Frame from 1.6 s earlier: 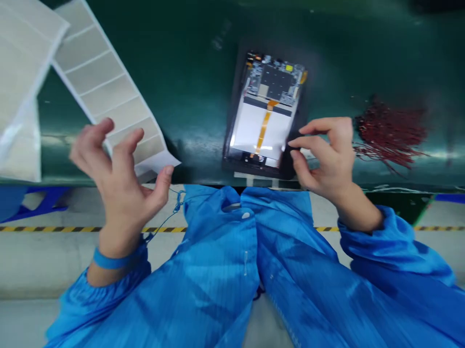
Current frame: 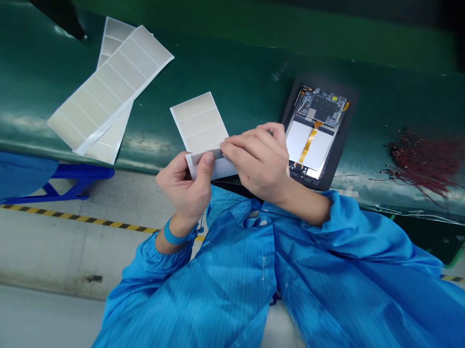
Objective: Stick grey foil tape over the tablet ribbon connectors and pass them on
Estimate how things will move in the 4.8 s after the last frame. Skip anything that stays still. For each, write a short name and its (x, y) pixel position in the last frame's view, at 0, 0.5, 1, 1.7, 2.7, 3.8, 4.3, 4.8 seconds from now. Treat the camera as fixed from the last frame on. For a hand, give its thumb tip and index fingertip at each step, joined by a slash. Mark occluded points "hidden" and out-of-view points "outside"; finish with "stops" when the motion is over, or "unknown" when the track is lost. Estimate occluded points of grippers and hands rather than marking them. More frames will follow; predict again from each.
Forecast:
open tablet on black foam tray: (315, 133) (315, 133) (315, 133) (315, 133) (315, 133) (300, 111) outside (409, 23)
backing sheet of grey foil tape strips: (202, 133) (208, 130) (204, 123) (203, 122) (203, 122) (203, 122) (213, 83) (218, 71)
grey foil tape strip: (207, 156) (246, 152) (302, 167) (290, 163) (293, 165) hidden hidden hidden
left hand: (212, 154)/(211, 163) (225, 174)/(222, 168) (232, 175)/(254, 155) (269, 175)/(288, 162) (272, 177)/(288, 161) (252, 171)/(268, 144) (214, 161)/(230, 140) (214, 145)/(220, 125)
right hand: (229, 153)/(218, 153) (271, 140)/(265, 150) (313, 168)/(312, 174) (303, 166)/(299, 170) (306, 165)/(304, 166) (296, 148)/(290, 125) (358, 40)/(382, 10) (242, 136)/(241, 115)

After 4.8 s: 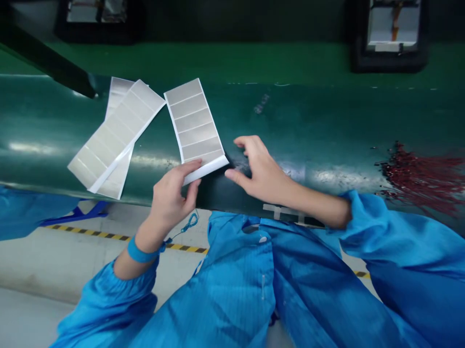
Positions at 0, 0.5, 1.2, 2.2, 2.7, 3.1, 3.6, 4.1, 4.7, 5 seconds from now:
open tablet on black foam tray: (98, 14) (98, 14) (98, 14) hidden hidden hidden (328, 157) (295, 155) stops
backing sheet of grey foil tape strips: (195, 129) (230, 173) (158, 167) hidden hidden hidden (163, 127) stops
left hand: (202, 182)/(205, 166) (222, 180)/(216, 161) (152, 113)/(142, 108) unknown
right hand: (226, 173)/(224, 153) (246, 157)/(235, 146) (219, 168)/(207, 147) (290, 156)/(282, 154) (357, 174)/(341, 173) (392, 195)/(379, 190) (352, 202)/(345, 206) (318, 206)/(317, 212) (300, 197)/(296, 200) (299, 196)/(296, 199)

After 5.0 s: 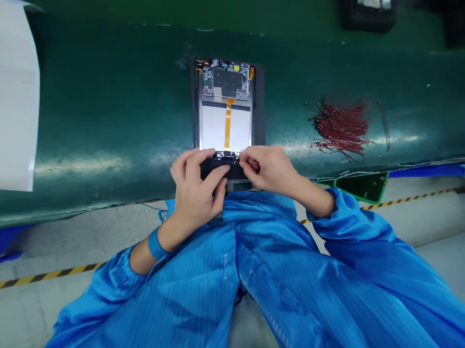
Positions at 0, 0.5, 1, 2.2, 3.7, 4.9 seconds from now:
backing sheet of grey foil tape strips: (17, 99) (17, 99) (17, 99) outside (128, 205) (54, 134)
grey foil tape strip: hidden hidden hidden hidden (115, 156) (243, 123)
left hand: (222, 181)/(228, 169) (225, 176)/(238, 163) (86, 118)/(39, 78) unknown
right hand: (246, 165)/(245, 168) (243, 164)/(243, 169) (272, 151)/(266, 146) unknown

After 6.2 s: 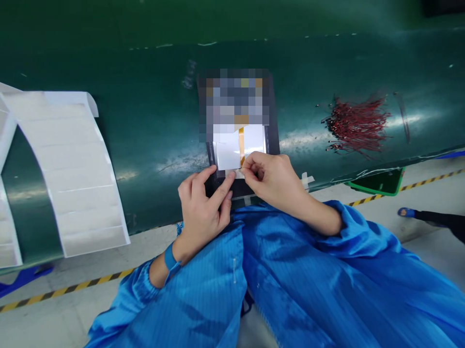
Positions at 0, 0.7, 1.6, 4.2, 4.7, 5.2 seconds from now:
grey foil tape strip: (234, 174) (234, 173) (240, 174) outside stops
right hand: (247, 171)/(247, 177) (246, 169)/(245, 172) (256, 181)/(246, 169) (235, 176)/(229, 169) (322, 105)/(315, 105) (300, 128)/(300, 135)

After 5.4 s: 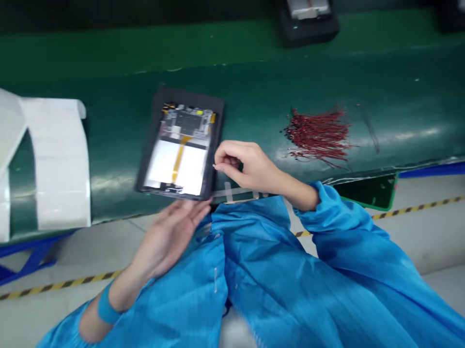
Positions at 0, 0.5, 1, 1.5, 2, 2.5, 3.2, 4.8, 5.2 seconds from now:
open tablet on black foam tray: (182, 148) (191, 152) stops
backing sheet of grey foil tape strips: (62, 162) (62, 162) (62, 162) (62, 162) (62, 162) (62, 162) (87, 170) (70, 154) (70, 154)
left hand: (190, 201)/(193, 203) (192, 200)/(188, 208) (173, 204)/(171, 194) (193, 212)/(197, 206) (200, 208)/(208, 204) (146, 184)/(141, 170) (39, 131)/(9, 125) unknown
right hand: (218, 165)/(222, 171) (189, 204)/(194, 206) (211, 194)/(213, 197) (211, 198)/(213, 201) (213, 201)/(213, 201) (221, 205)/(218, 202) (114, 184)/(98, 169) (197, 194)/(200, 198) (196, 199)/(196, 203)

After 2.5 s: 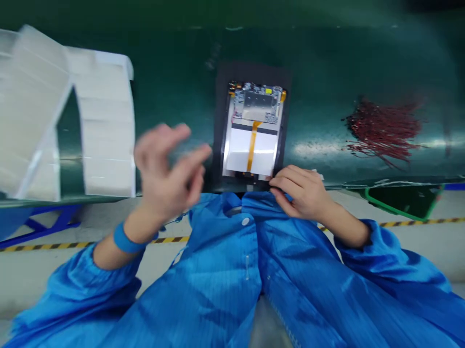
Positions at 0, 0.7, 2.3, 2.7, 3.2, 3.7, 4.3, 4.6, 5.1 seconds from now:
backing sheet of grey foil tape strips: (107, 124) (143, 133) (118, 114) stops
left hand: (194, 157)/(196, 141) (111, 75)/(75, 65) unknown
right hand: (272, 189)/(268, 186) (204, 148)/(189, 128) (258, 174)/(260, 179) (250, 180)/(250, 184) (253, 180)/(257, 185) (252, 177)/(252, 182) (249, 176)/(250, 178) stops

